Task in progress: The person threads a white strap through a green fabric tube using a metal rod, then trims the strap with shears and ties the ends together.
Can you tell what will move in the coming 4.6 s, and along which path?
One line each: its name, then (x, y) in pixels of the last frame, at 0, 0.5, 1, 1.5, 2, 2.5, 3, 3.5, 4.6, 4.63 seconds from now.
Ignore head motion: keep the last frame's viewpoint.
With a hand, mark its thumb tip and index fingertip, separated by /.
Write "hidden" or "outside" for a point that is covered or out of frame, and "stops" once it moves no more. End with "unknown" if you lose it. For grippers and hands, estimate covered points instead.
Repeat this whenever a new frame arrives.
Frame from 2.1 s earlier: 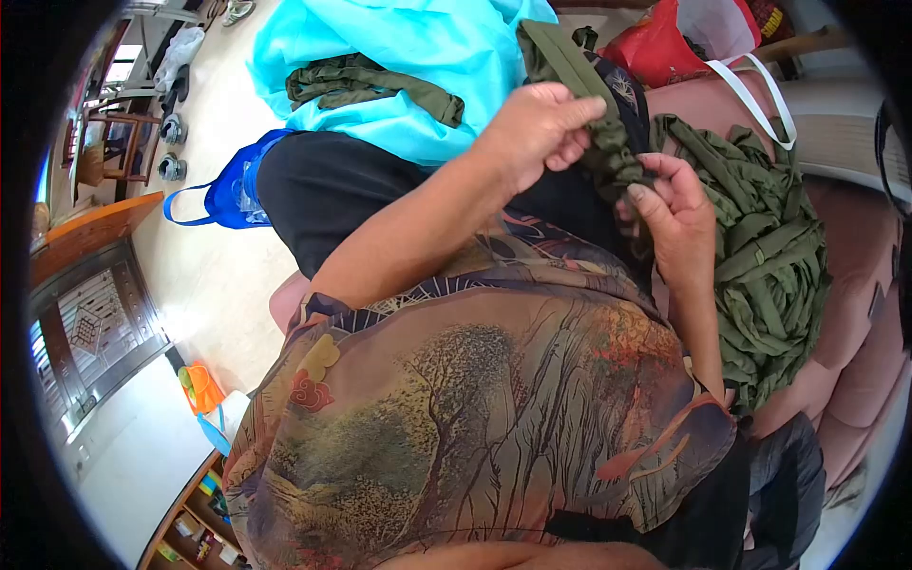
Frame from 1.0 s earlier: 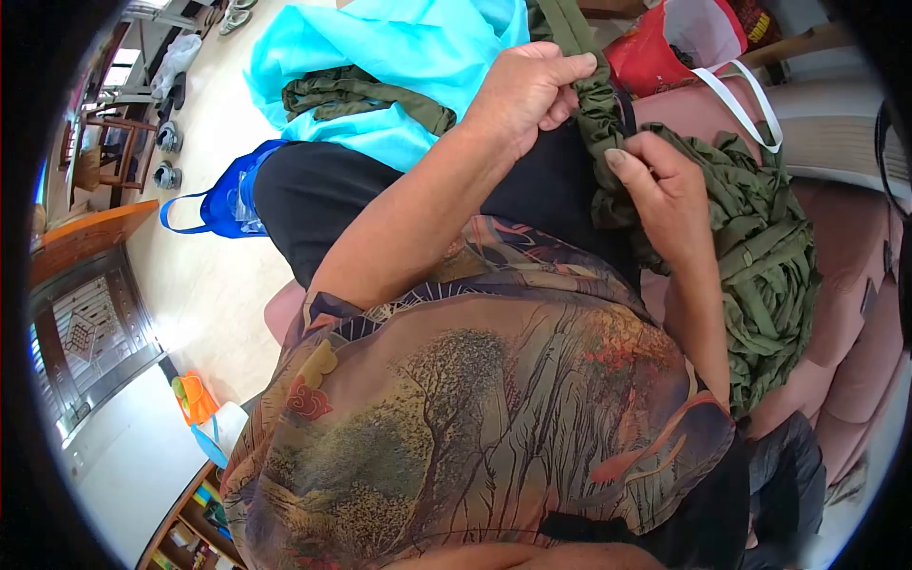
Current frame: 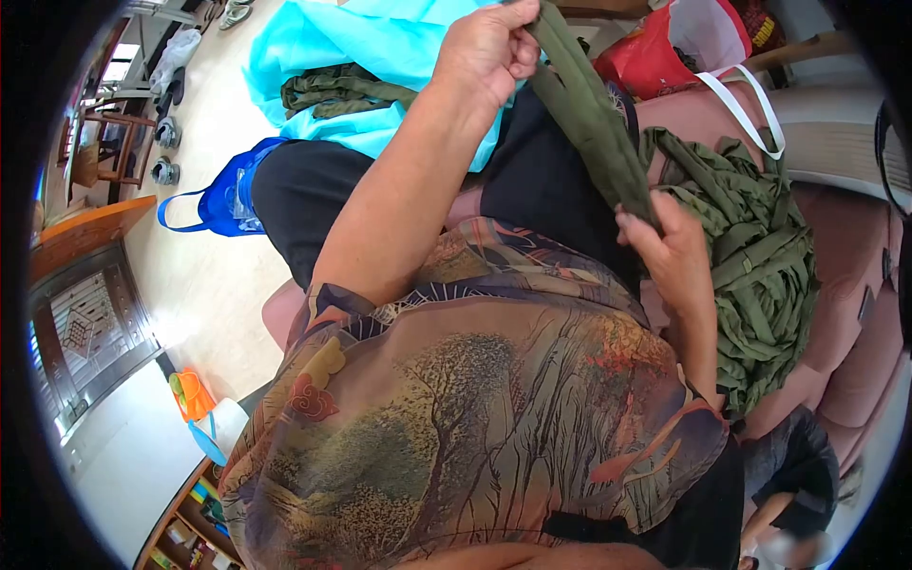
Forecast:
green fabric tube: (596, 121) (663, 102) (801, 96) (865, 152) (641, 165) (648, 171) (658, 190) (661, 197) (612, 148) (611, 150)
left hand: (525, 12)/(530, 24) (669, 130)/(660, 149) (712, 192)/(701, 170) (776, 51)/(781, 48) (625, 106)/(610, 134) (661, 233)/(633, 241) (659, 159)/(639, 175) (661, 152)/(648, 187) (592, 112)/(592, 131) (592, 115)/(590, 134)
right hand: (622, 223)/(628, 214) (659, 160)/(656, 150) (787, 173)/(780, 152) (813, 277)/(813, 261) (639, 229)/(634, 227) (646, 255)/(656, 213) (655, 265)/(665, 222) (666, 274)/(672, 233) (629, 229)/(631, 190) (629, 230)/(632, 192)

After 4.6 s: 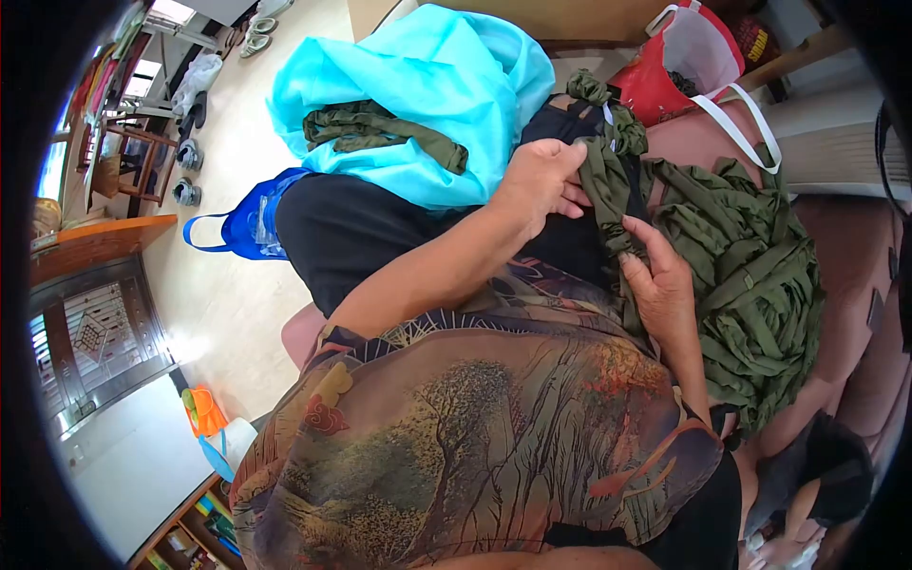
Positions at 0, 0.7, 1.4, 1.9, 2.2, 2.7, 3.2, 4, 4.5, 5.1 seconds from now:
green fabric tube: (607, 182) (619, 203) (629, 216) (628, 216) (621, 227) (633, 230) (630, 237) (638, 224) (643, 214) (642, 214)
white elastic strap: (607, 114) (616, 153) (618, 176) (624, 163) (622, 157) (628, 165) (630, 172) (638, 186) stops
left hand: (588, 150)/(587, 168) (602, 225)/(589, 229) (622, 261)/(607, 256) (617, 233)/(600, 242) (624, 190)/(619, 205) (624, 199)/(618, 212) (633, 199)/(625, 207) (647, 239)/(632, 241) (646, 231)/(635, 231) (643, 216)/(627, 213)
right hand: (626, 257)/(628, 220) (628, 278)/(638, 245) (628, 282)/(628, 266) (631, 276)/(631, 248) (631, 277)/(630, 248) (640, 287)/(643, 260) (642, 293)/(642, 263) (642, 291)/(644, 266) (643, 283)/(644, 264) (638, 268)/(644, 245)

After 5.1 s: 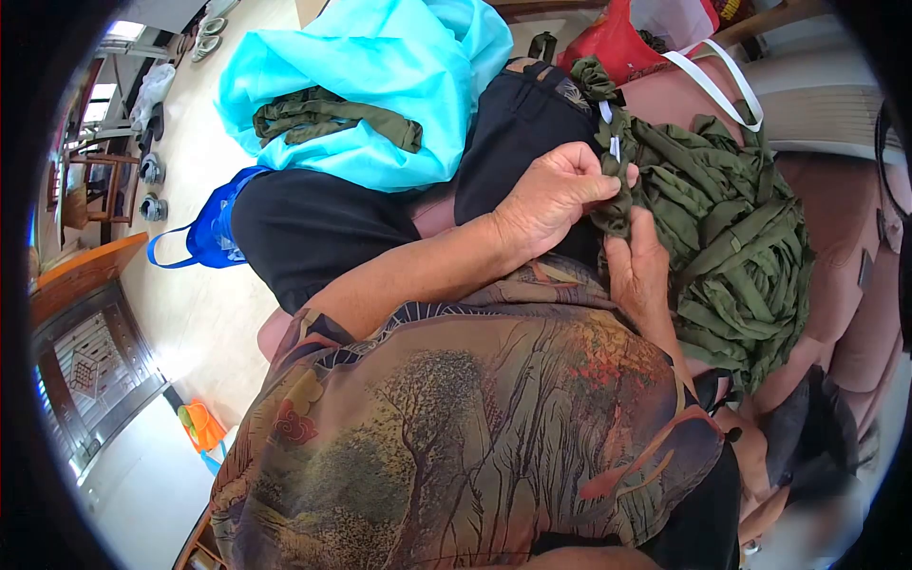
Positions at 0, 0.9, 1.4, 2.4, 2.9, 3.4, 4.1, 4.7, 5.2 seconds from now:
green fabric tube: (616, 178) (593, 153) (593, 146) (575, 120) (576, 129) (565, 123) (577, 130) (588, 184) (610, 234)
thin metal rod: hidden (558, 95) (519, 71) (517, 55) (489, 56) (494, 51) (495, 59) (491, 81) (509, 137)
white elastic strap: (614, 144) (595, 121) hidden hidden hidden hidden hidden (591, 152) (574, 226)
left hand: (617, 180)/(599, 178) (558, 70)/(559, 81) (468, 18)/(466, 36) (462, 11)/(470, 23) (450, 22)/(456, 33) (455, 8)/(461, 19) (448, 12)/(457, 24) (406, 9)/(412, 23) (469, 99)/(436, 55)
right hand: (615, 236)/(620, 211) (582, 183)/(593, 169) (628, 222)/(631, 207) (578, 149)/(598, 107) (623, 210)/(630, 197) (586, 164)/(591, 145) (601, 187)/(607, 174) (589, 179)/(600, 176) (604, 205)/(606, 207)

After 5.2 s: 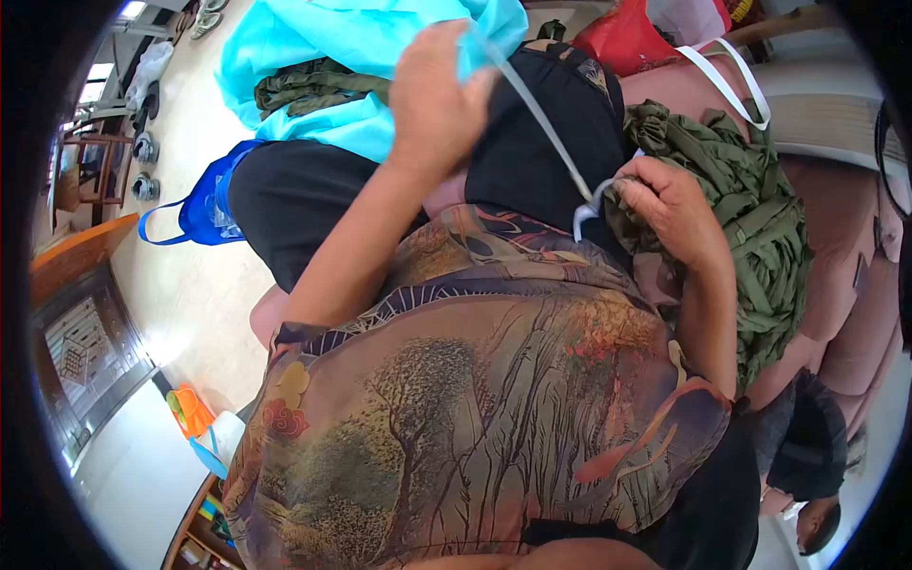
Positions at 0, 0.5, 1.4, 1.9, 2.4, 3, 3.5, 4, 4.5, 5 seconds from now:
green fabric tube: (627, 217) (639, 204) (602, 147) (588, 156) (574, 166) (576, 176) (556, 178) (547, 195) (537, 215) (505, 209)
thin metal rod: (534, 111) (513, 116) stops
white elastic strap: (591, 207) (641, 160) (639, 175) (627, 171) (614, 167) (625, 185) (605, 183) (609, 203) (614, 201) (607, 188)
left hand: (493, 72)/(464, 24) (604, 210)/(644, 145) (561, 167)/(590, 148) (611, 209)/(645, 165) (554, 186)/(572, 154) (507, 167)/(544, 122) (486, 120)/(475, 110) (593, 211)/(601, 195) (580, 208)/(587, 206) (538, 196)/(541, 196)
right hand: (622, 187)/(623, 189) (656, 156)/(632, 152) (642, 184)/(641, 170) (636, 187)/(640, 175) (659, 179)/(665, 177) (655, 211)/(661, 181) (628, 187)/(628, 156) (622, 214)/(629, 210) (654, 201)/(652, 209) (672, 186)/(668, 196)

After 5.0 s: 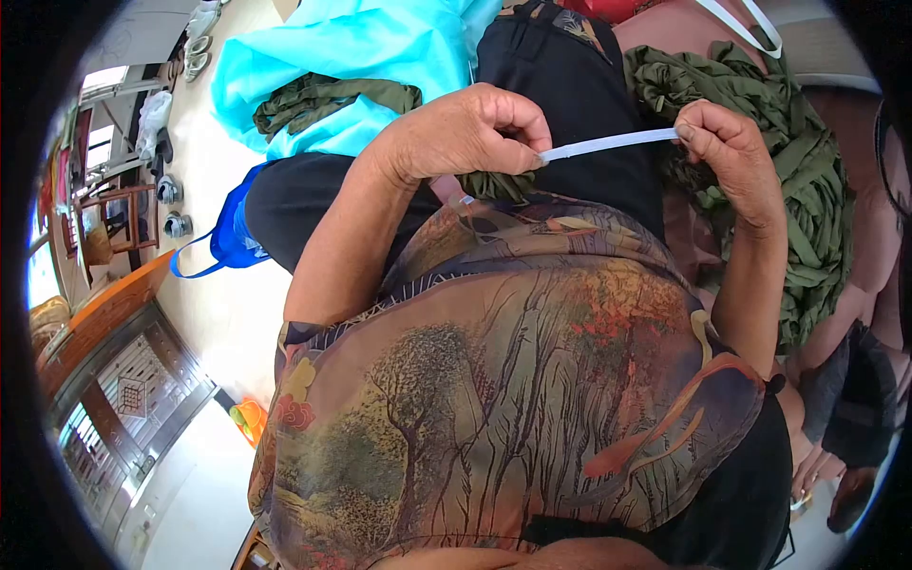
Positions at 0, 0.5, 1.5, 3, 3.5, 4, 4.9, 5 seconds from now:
green fabric tube: (499, 185) (528, 146) (547, 143) (539, 199) (560, 191) (499, 195) (534, 180) (543, 172)
thin metal rod: (478, 87) (478, 87) (478, 87) hidden hidden hidden hidden (503, 182)
white elastic strap: (607, 142) (627, 132) (550, 156) (592, 169) (613, 167) (607, 155) (590, 139) (588, 124)
left hand: (531, 166)/(536, 164) (547, 146)/(545, 139) (536, 164)/(548, 121) (581, 176)/(594, 168) (626, 157)/(624, 163) (537, 179)/(528, 177) (570, 143)/(570, 149) (577, 124)/(577, 134)
right hand: (682, 128)/(681, 140) (705, 129)/(711, 125) (592, 127)/(596, 150) (620, 167)/(612, 155) (634, 160)/(629, 137) (680, 148)/(675, 132) (616, 131)/(616, 121) (609, 119)/(607, 112)

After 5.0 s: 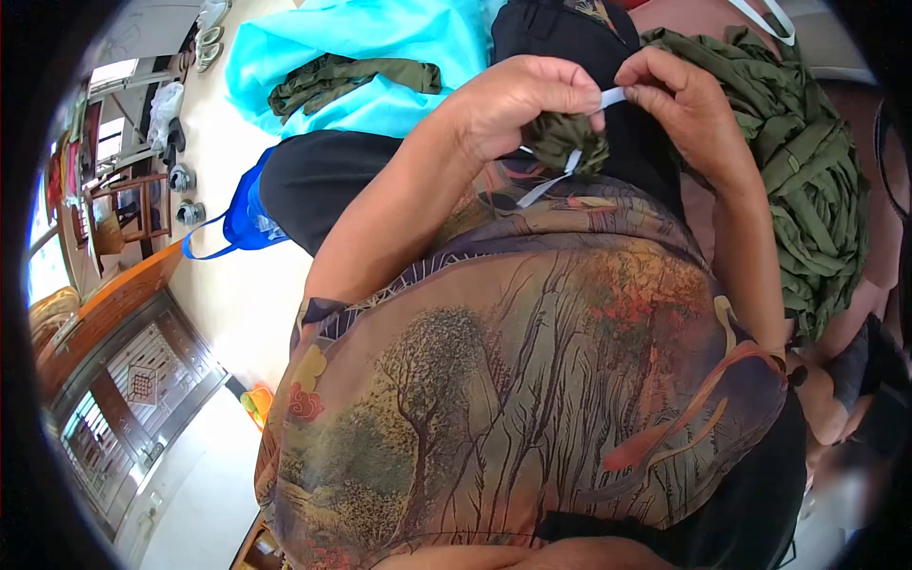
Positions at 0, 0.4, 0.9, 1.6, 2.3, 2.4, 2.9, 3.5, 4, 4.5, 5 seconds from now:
green fabric tube: (566, 142) (584, 119) (630, 73) (617, 84) (688, 35) (673, 30) (670, 29) outside (576, 8) (568, 3) (558, 13)
thin metal rod: (526, 150) (540, 139) (557, 109) (613, 119) (669, 133) (660, 130) (653, 122) (640, 92) (607, 98) (622, 107) (607, 108)
white elastic strap: (610, 97) (580, 163) (597, 80) (587, 121) (727, 22) (707, 7) (690, 6) (668, 7) (633, 19) (615, 18) (619, 25)
left hand: (599, 95)/(599, 106) (616, 68)/(616, 83) (603, 70)/(605, 56) (616, 105)/(629, 57) (635, 77)/(627, 29) (661, 83)/(650, 8) (648, 41)/outside outside outside outside outside
right hand: (630, 93)/(628, 86) (618, 79)/(629, 99) (672, 60)/(679, 81) (658, 58)/(665, 87) (738, 72)/(744, 90) (728, 70)/(735, 89) (707, 43)/(706, 59) outside/(687, 14) (652, 14)/(654, 28) (618, 37)/(631, 63) (638, 30)/(651, 54)

